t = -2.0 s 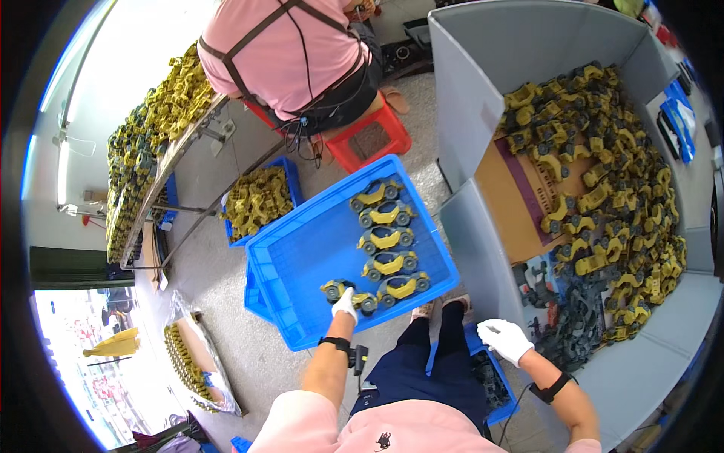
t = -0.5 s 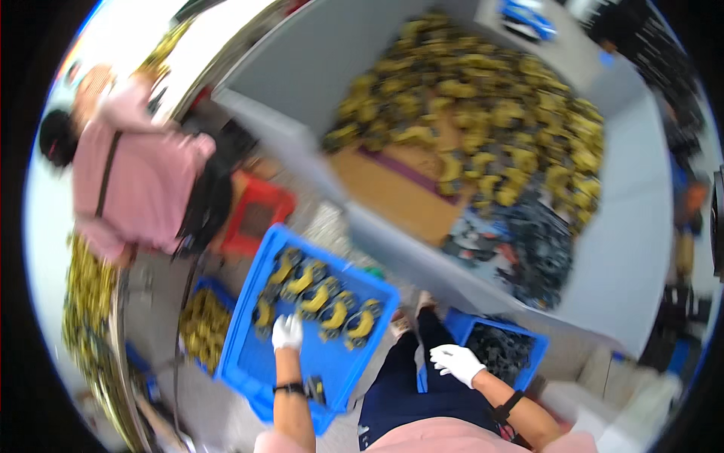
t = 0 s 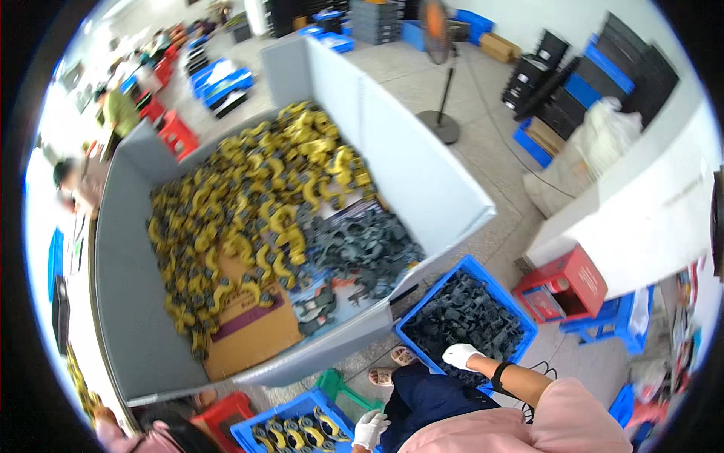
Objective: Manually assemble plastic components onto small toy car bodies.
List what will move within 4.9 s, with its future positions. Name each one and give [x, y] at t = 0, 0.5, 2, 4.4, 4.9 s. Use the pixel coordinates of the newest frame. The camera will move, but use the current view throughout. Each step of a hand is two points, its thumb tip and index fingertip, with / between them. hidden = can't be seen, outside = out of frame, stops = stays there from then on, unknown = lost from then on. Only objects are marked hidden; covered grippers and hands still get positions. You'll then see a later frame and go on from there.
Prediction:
left hand: [379, 414]/[379, 409] [352, 424]/[356, 425] [538, 374]/[533, 373] [423, 183]/[424, 185] [346, 159]/[347, 163]
right hand: [443, 359]/[446, 360] [470, 379]/[472, 381] [554, 414]/[552, 415] [490, 184]/[490, 187] [379, 104]/[381, 109]

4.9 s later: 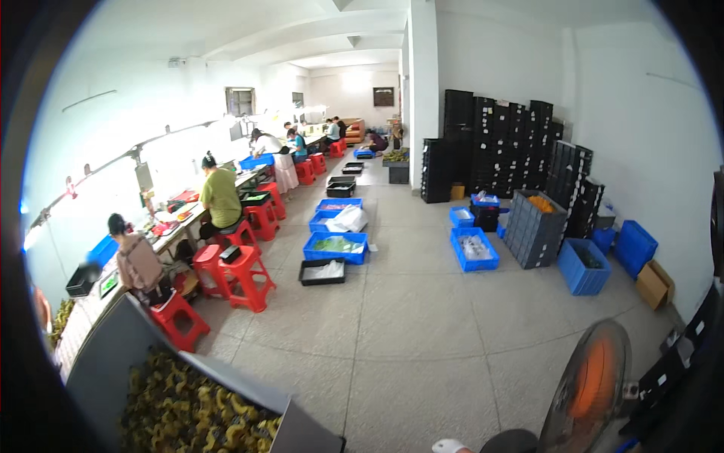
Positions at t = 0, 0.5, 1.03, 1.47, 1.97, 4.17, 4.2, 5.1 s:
left hand: outside [344, 381]/[340, 383] [358, 314]/[355, 316] [368, 248]/[367, 250] [375, 212]/[377, 214] [347, 171]/[348, 173] [346, 171]/[347, 173] [323, 161]/[322, 163]
right hand: [430, 448]/[433, 449] [464, 391]/[467, 392] [434, 284]/[435, 289] [456, 275]/[456, 278] [438, 226]/[440, 228] [377, 168]/[377, 170] [374, 167]/[374, 168] [355, 161]/[356, 162]

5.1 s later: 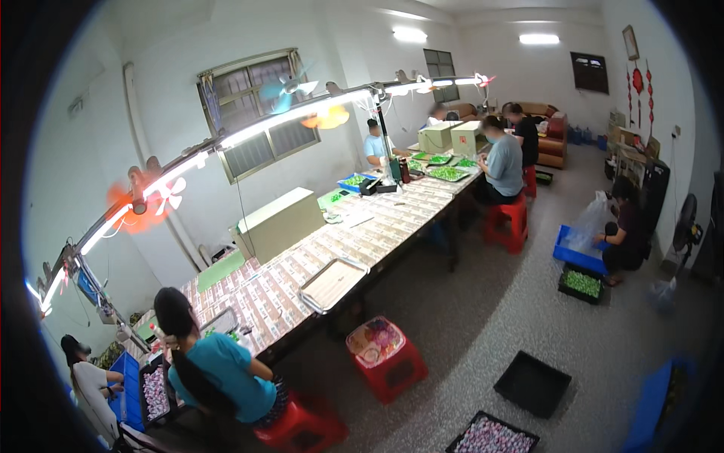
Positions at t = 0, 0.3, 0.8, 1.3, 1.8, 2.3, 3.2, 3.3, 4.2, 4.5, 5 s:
left hand: outside [356, 421]/[353, 421] [350, 337]/[347, 340] [346, 296]/[344, 300] [369, 308]/[367, 313] [396, 322]/[395, 328] [401, 320]/[401, 325] [401, 319]/[401, 324] [407, 320]/[408, 325] [409, 321]/[410, 325] [412, 324]/[414, 328]
right hand: outside [467, 341]/[469, 341] [403, 179]/[406, 178] [369, 120]/[371, 115] [361, 110]/[362, 110] [361, 107]/[363, 108] [362, 109]/[359, 107] stops

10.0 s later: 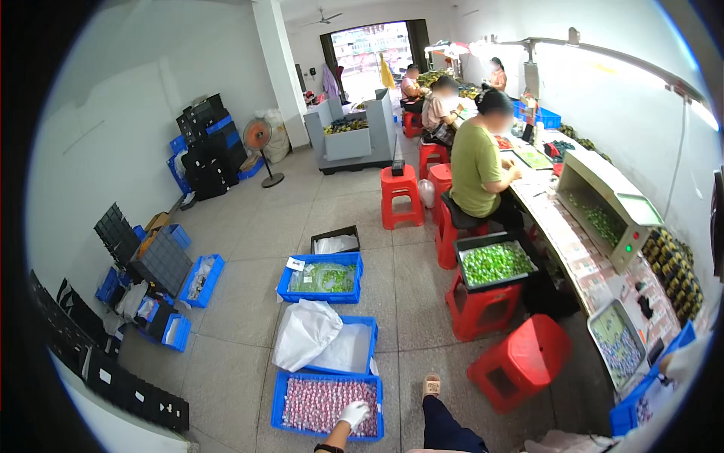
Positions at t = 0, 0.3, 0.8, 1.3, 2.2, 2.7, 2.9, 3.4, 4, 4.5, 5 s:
left hand: [367, 407]/[370, 406] [356, 371]/[360, 372] [342, 284]/[344, 286] [337, 226]/[335, 227] [305, 189]/[304, 192] [288, 178]/[288, 180] [279, 180]/[279, 183] [284, 157]/[284, 160] [285, 147]/[284, 149] [297, 136]/[296, 137] [325, 105]/[326, 107]
right hand: outside [485, 383]/[486, 385] [435, 259]/[435, 265] [439, 250]/[441, 253] [383, 186]/[385, 188] [334, 160]/[336, 162] [298, 143]/[297, 145] [297, 126]/[297, 128] [305, 116]/[306, 117] [325, 133]/[326, 136] [330, 129]/[330, 131]

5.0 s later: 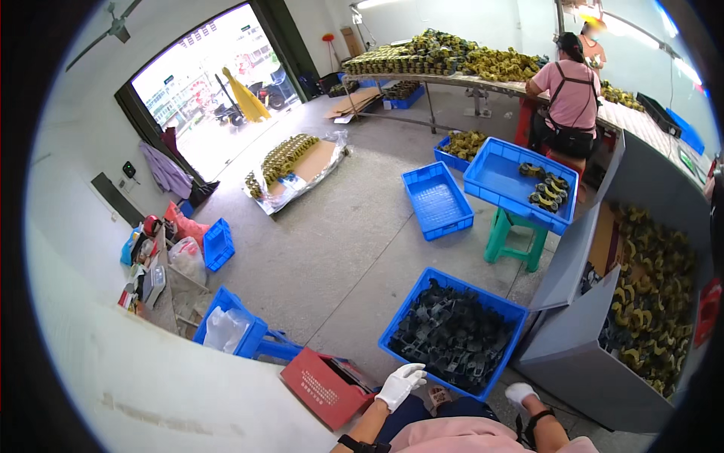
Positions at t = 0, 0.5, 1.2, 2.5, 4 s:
gray hinged bin flap: [568, 260] [568, 260] [568, 260] [568, 260] [583, 259]
left hand: [420, 373]/[423, 367] [345, 312]/[347, 309] [308, 309]/[311, 310] [460, 193]/[464, 198] [588, 238]/[588, 244]
right hand: [506, 395]/[508, 397] [477, 269]/[479, 267] [428, 366]/[431, 371] [455, 255]/[456, 262] [586, 263]/[584, 267]

